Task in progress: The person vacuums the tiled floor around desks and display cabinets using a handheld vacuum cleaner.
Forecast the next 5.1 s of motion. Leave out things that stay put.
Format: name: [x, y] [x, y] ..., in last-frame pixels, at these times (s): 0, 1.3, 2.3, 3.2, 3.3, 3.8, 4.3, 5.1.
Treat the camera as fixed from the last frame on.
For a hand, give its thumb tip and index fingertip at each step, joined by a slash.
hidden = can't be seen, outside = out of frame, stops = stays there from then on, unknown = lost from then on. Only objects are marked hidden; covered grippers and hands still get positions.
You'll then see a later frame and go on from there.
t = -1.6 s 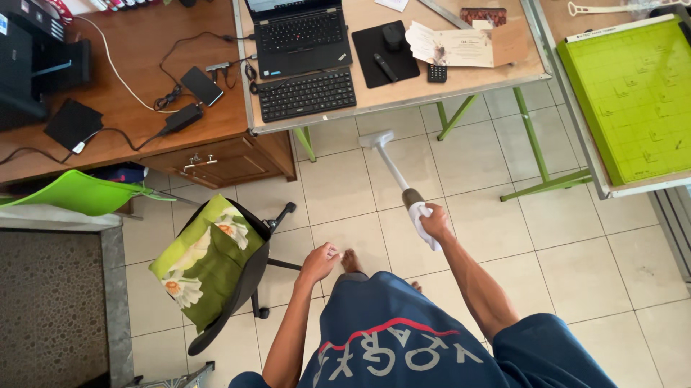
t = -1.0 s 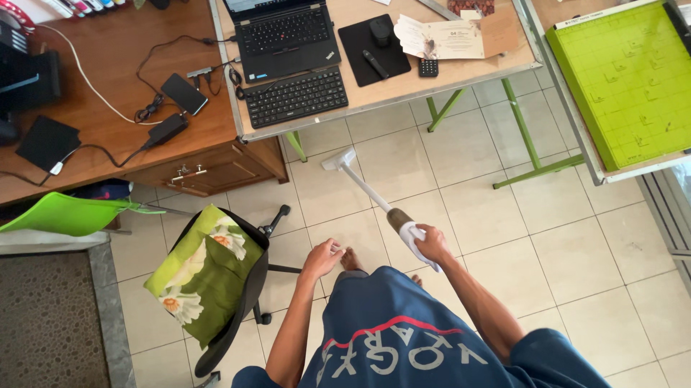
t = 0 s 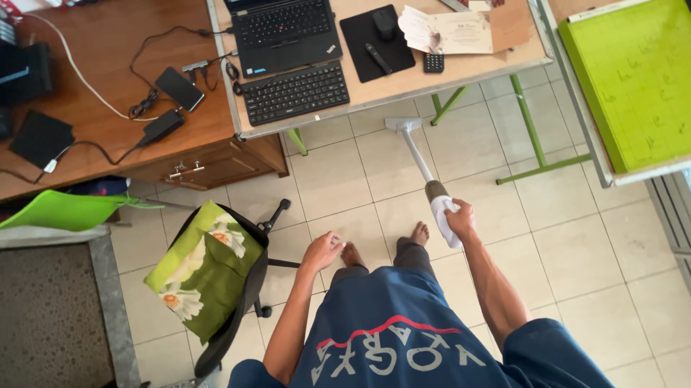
white handheld stick vacuum cleaner: [433, 188] [344, 168] [371, 210] [384, 241] [392, 239] [431, 243] [406, 258] [407, 279]
left hand: [343, 244]/[337, 239] [309, 246]/[305, 243] [327, 257]/[321, 253] [344, 273]/[339, 269] [345, 275]/[340, 270] [350, 285]/[346, 278] [341, 300]/[336, 292] [360, 313]/[355, 306]
right hand: [443, 208]/[451, 197] [362, 184]/[361, 170] [390, 233]/[392, 217] [407, 265]/[406, 249] [412, 266]/[412, 250] [442, 269]/[450, 255] [420, 286]/[425, 269] [426, 312]/[427, 293]

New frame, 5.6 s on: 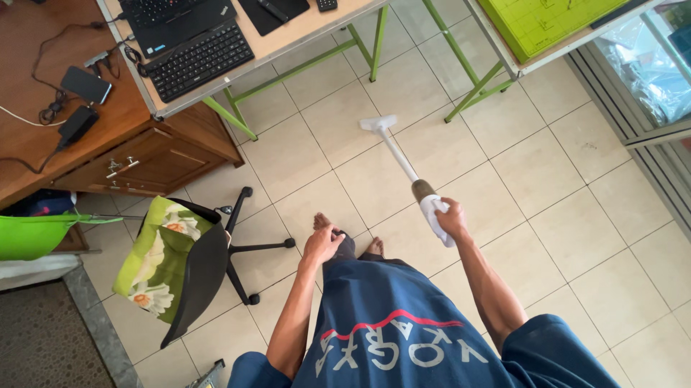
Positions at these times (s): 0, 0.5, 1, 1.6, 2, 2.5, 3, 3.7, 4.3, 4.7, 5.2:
white handheld stick vacuum cleaner: [419, 186] [441, 189] [393, 213] [335, 249] [307, 254] [265, 266] [271, 250] [355, 219] [334, 196] [294, 185] [280, 185]
left hand: [343, 236]/[337, 231] [344, 240]/[339, 235] [328, 254]/[323, 253] [301, 294]/[297, 295] [285, 308]/[281, 309] [271, 317]/[268, 318] [278, 313]/[275, 316] [331, 276]/[325, 279] [317, 264]/[313, 268] [287, 264]/[284, 267] [268, 245]/[266, 249]
right hand: [433, 209]/[439, 194] [451, 211]/[459, 198] [412, 238]/[416, 222] [359, 269]/[356, 253] [336, 273]/[330, 257] [293, 276]/[283, 264] [300, 253]/[288, 242] [388, 225]/[377, 213] [358, 206]/[354, 193] [315, 196]/[312, 183] [303, 194]/[299, 182]

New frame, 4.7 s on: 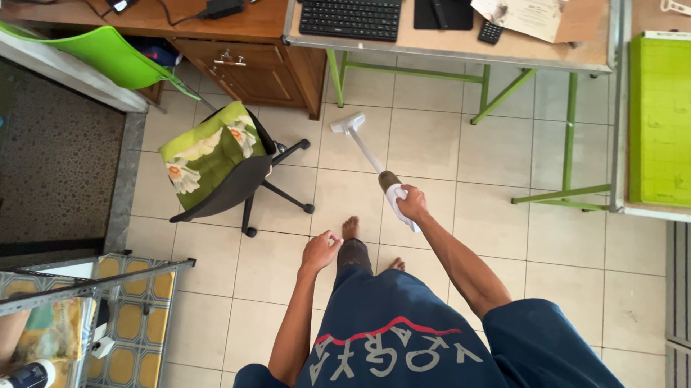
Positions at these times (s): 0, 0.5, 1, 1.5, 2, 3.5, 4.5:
white handheld stick vacuum cleaner: [385, 178] [373, 170] [399, 169] [422, 169] [413, 183] [427, 191] [404, 169]
left hand: [341, 241]/[336, 242] [335, 215]/[330, 217] [352, 200]/[346, 201] [348, 196]/[342, 197] [341, 207]/[334, 208] [348, 215]/[341, 214] [321, 200]/[316, 201]
right hand: [398, 198]/[401, 185] [389, 190]/[390, 177] [415, 191]/[417, 179] [431, 189]/[439, 178] [422, 206]/[431, 195] [435, 216]/[442, 204] [410, 192]/[418, 181]

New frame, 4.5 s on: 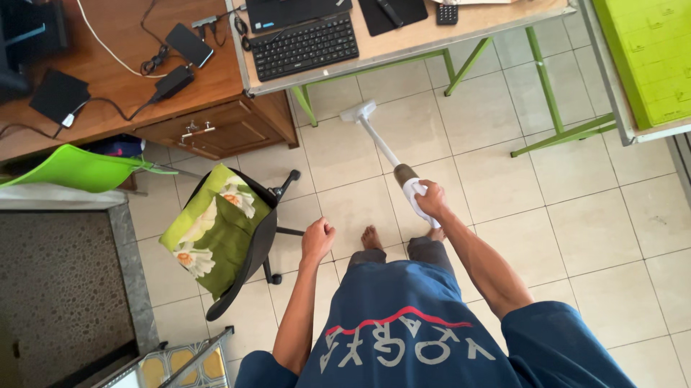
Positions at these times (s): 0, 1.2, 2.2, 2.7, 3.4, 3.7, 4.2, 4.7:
white handheld stick vacuum cleaner: [402, 171] [391, 189] [420, 181] [383, 200] [393, 187] [399, 175] [375, 150] [356, 145]
left hand: [332, 229]/[327, 231] [348, 232]/[341, 233] [343, 229]/[336, 230] [346, 229]/[341, 230] [342, 226]/[336, 227] [339, 224]/[333, 225] [327, 215]/[321, 216] [327, 212]/[320, 213]
right hand: [415, 193]/[419, 179] [412, 214]/[412, 200] [431, 204]/[439, 191] [402, 222]/[403, 207] [412, 212]/[413, 198] [413, 199]/[417, 186] [386, 173]/[390, 160] [369, 165]/[371, 152]

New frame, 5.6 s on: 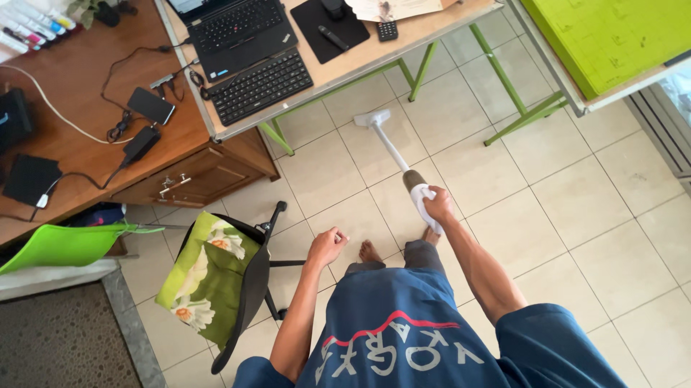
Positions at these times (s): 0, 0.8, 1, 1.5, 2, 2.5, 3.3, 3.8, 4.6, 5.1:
white handheld stick vacuum cleaner: [410, 177] [455, 189] [454, 193] [442, 205] [473, 194] [521, 174] [523, 169] [532, 161] [570, 124] [547, 99]
left hand: [349, 238]/[341, 238] [375, 233]/[368, 233] [386, 228]/[379, 227] [413, 224]/[405, 223] [432, 219]/[424, 219] [452, 207]/[442, 207] [483, 185]/[473, 185] [501, 176]/[489, 178] [494, 156]/[483, 158] [483, 130]/[475, 133]
right hand: [422, 195]/[427, 183] [463, 212]/[471, 202] [463, 218]/[471, 207] [462, 232]/[461, 217] [491, 221]/[490, 209] [530, 199]/[535, 189] [540, 195]/[539, 184] [560, 185]/[551, 173] [576, 146]/[581, 138] [551, 120]/[557, 114]

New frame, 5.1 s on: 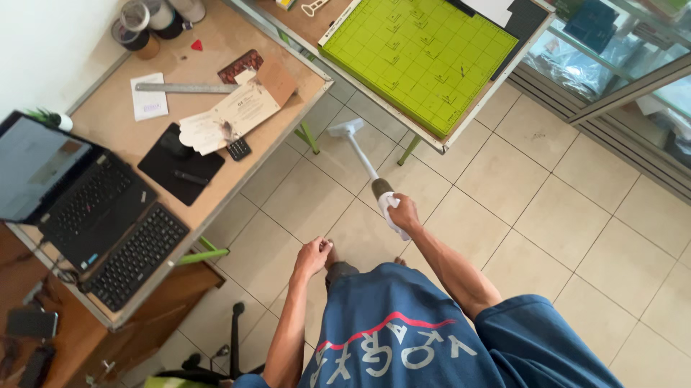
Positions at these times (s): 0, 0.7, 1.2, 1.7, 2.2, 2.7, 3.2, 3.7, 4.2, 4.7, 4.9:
white handheld stick vacuum cleaner: [379, 185] [364, 183] [382, 197] [375, 208] [364, 236] [381, 273] [404, 307] [430, 341] [407, 335] [392, 328] [409, 329]
left hand: [330, 245]/[327, 246] [313, 222]/[309, 222] [312, 222]/[308, 221] [311, 226]/[308, 226] [315, 238]/[312, 236] [335, 266]/[333, 262] [349, 289]/[346, 281] [346, 299]/[343, 291] [348, 308]/[345, 300] [352, 308]/[348, 299] [354, 306]/[350, 299]
right hand: [390, 206]/[395, 194] [372, 205]/[377, 193] [383, 218]/[393, 208] [376, 232]/[387, 223] [371, 267]/[379, 253] [386, 309]/[394, 294] [405, 343]/[414, 330] [421, 367]/[436, 362] [402, 367]/[416, 357] [389, 365]/[399, 352] [404, 364]/[415, 352]

